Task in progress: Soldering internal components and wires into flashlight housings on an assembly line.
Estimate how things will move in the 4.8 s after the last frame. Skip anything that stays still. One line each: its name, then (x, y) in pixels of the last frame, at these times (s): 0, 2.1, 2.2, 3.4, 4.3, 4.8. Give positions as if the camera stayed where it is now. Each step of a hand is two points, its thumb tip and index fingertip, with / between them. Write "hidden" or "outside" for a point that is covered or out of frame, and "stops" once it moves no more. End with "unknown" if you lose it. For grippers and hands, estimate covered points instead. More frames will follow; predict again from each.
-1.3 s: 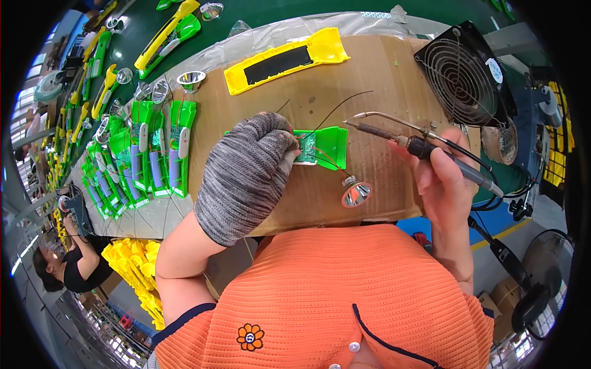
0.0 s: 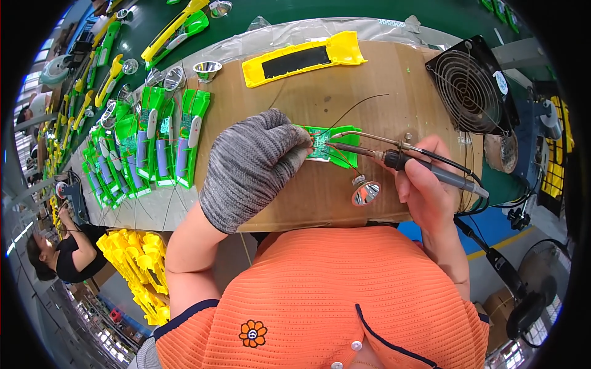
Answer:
soldering iron with solder feed tube: (397, 161) (513, 202) (509, 197) (468, 157) (412, 128) (404, 152)
green flashlight housing with circuit board: (316, 145) (305, 141) (305, 141) (311, 164) stops
yellow flashlight cover with black panel: (301, 60) (301, 60) (301, 60) (368, 112) (350, 120) (357, 139)
left hand: (304, 150)/(302, 142) (295, 148)/(296, 146) (294, 149)/(295, 146) (355, 124)/(362, 113) (303, 112)/(307, 101) (317, 125)/(322, 120)
right hand: (412, 163)/(416, 155) (512, 204)/(509, 205) (510, 199)/(508, 200) (479, 169)/(478, 163) (425, 136)/(430, 130) (415, 155)/(423, 152)

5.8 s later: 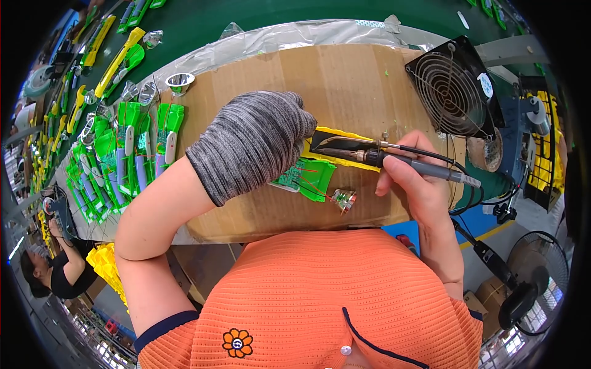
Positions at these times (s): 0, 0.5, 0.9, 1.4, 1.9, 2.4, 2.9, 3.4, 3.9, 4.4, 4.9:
soldering iron with solder feed tube: (374, 158) (381, 157) (406, 159) (417, 157) (417, 168) (407, 176) (397, 173) (405, 175) (401, 178) (396, 172) (426, 165)
yellow flashlight cover with black panel: (332, 147) (335, 147) (343, 149) (348, 149) (338, 149) stops
left hand: (290, 142)/(295, 132) (295, 140)/(300, 132) (286, 141)/(291, 131) (288, 174)/(296, 162) (325, 160)/(329, 150) (326, 159)/(320, 154) (328, 159)/(322, 154) (323, 158)/(316, 151) (322, 155)/(313, 149) (329, 157)/(323, 149) (322, 155)/(320, 151)
right hand: (388, 160)/(394, 156) (396, 158)/(400, 154) (419, 166)/(425, 155) (430, 165)/(431, 159) (433, 173)/(431, 166) (419, 180)/(425, 175) (406, 175)/(414, 171) (414, 179)/(423, 174) (410, 180)/(417, 177) (405, 175)/(412, 172) (438, 173)/(436, 170)

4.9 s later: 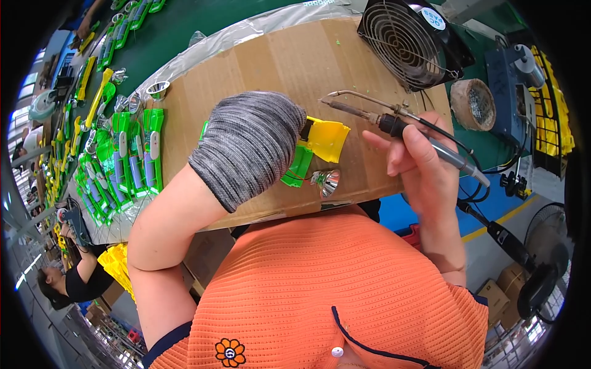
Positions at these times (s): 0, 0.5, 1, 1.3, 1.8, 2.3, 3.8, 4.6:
soldering iron with solder feed tube: (392, 125) (377, 119) (350, 99) (372, 121) (364, 169) (340, 182) (340, 182) (405, 128)
green flashlight housing with circuit board: (297, 166) (297, 166) (297, 166) (297, 166) (297, 166) (269, 149) (270, 150) (271, 160)
yellow flashlight cover with black panel: (307, 130) (301, 125) (277, 110) (264, 108) (264, 108) (264, 108) (264, 108) (260, 140)
left hand: (286, 134)/(285, 131) (285, 134)/(281, 128) (268, 119)/(263, 116) (234, 119)/(232, 109) (224, 145)/(222, 129) (245, 163)/(248, 157) (242, 164)/(249, 153) (232, 163)/(253, 123)
right hand: (406, 129)/(407, 129) (401, 124)/(394, 124) (373, 102)/(371, 104) (390, 125)/(392, 125) (382, 172)/(382, 165) (350, 188)/(363, 178) (347, 189)/(362, 181) (415, 134)/(422, 138)

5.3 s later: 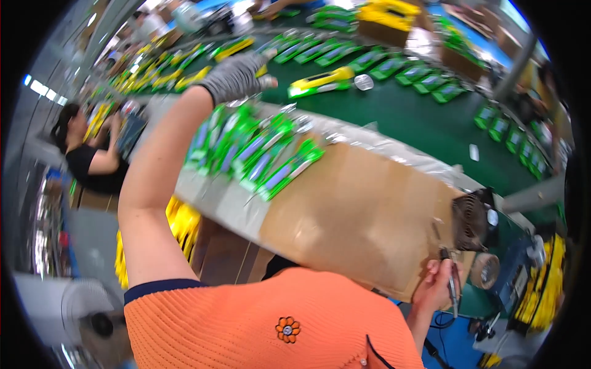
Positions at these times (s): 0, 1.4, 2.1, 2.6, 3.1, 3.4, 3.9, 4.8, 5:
soldering iron with solder feed tube: (445, 256) (456, 251) (458, 262) (452, 268) (453, 271) (451, 273) (453, 273) (453, 270) (453, 266)
bunch of yellow flashlight covers: hidden (141, 193) (344, 195) (391, 187) stops
yellow flashlight cover with black panel: hidden hidden hidden hidden (371, 233) (372, 221) (353, 187) (312, 124) (366, 217)
left hand: (273, 83)/(273, 52) (155, 214)/(133, 195) (317, 213)/(333, 173) (380, 187)/(389, 179) (372, 228)/(379, 224) (380, 200)/(388, 186) (325, 70)/(328, 69) (316, 124)/(316, 91) (355, 227)/(358, 191)
right hand: (448, 260)/(450, 263) (459, 255)/(452, 263) (458, 269)/(457, 275) (451, 273)/(455, 278) (451, 277)/(456, 282) (450, 279)/(452, 285) (454, 280)/(454, 284) (453, 277)/(454, 282) (454, 275)/(456, 277)

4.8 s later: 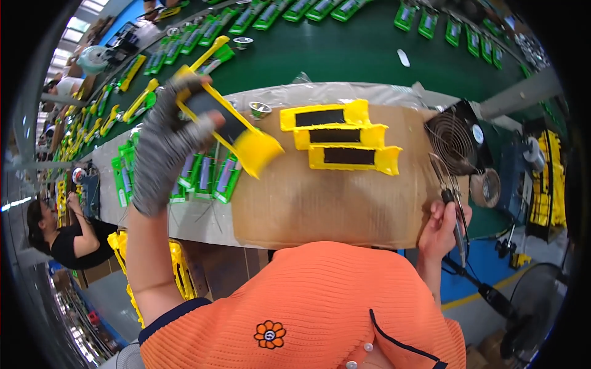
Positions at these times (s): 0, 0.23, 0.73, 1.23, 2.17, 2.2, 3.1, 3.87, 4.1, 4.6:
soldering iron with solder feed tube: (448, 196) (447, 193) (450, 196) (445, 202) (421, 188) (420, 186) (395, 225) (387, 226) (385, 225) (413, 219)
yellow flashlight cover with black panel: (220, 118) (329, 181) (371, 180) (345, 179) stops
green flashlight housing with circuit board: hidden hidden hidden hidden (328, 219) (326, 214) (338, 213) stops
left hand: (221, 118)/(207, 82) (320, 199)/(306, 160) (362, 170)/(353, 160) (224, 36)/(222, 30) (281, 217)/(303, 194) (288, 216)/(309, 196) (329, 222)/(333, 216) unknown
right hand: (451, 204)/(454, 209) (451, 203)/(454, 204) (450, 203)/(453, 208) (447, 206)/(450, 210) (427, 197)/(431, 192) (424, 196)/(429, 190) (407, 225)/(411, 220) (395, 228)/(402, 223) (395, 225)/(402, 221) (422, 220)/(422, 213)

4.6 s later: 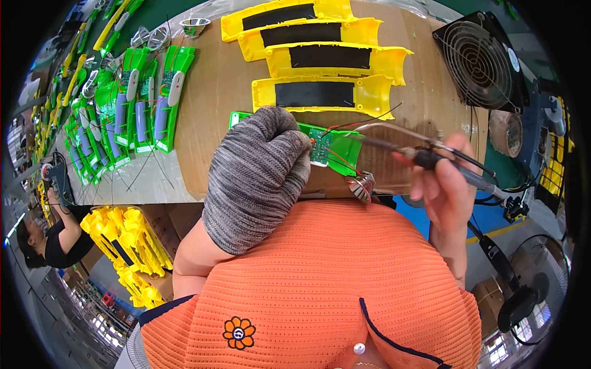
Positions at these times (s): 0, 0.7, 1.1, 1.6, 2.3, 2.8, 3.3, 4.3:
soldering iron with solder feed tube: (426, 159) (451, 138) (426, 129) (412, 140) (403, 139) (422, 143) (442, 146) (428, 156)
yellow flashlight cover with black panel: (319, 95) (345, 86) (316, 95) (357, 129) (359, 131) (364, 132) (368, 130) (359, 122)
green flashlight housing with circuit board: (316, 146) (242, 129) (295, 137) (328, 163) stops
left hand: (301, 153)/(303, 145) (363, 127)/(368, 104) (260, 105)/(264, 90) (310, 118)/(318, 109) (314, 118)/(318, 114) (315, 119)/(319, 114) (313, 129)/(317, 116) (346, 129)/(347, 122)
right hand: (439, 161)/(437, 151) (466, 143)/(463, 137) (437, 140)/(443, 130) (428, 142)/(432, 136) (416, 139)/(423, 135) (434, 146)/(440, 138) (453, 152)/(455, 145) (437, 163)/(446, 156)

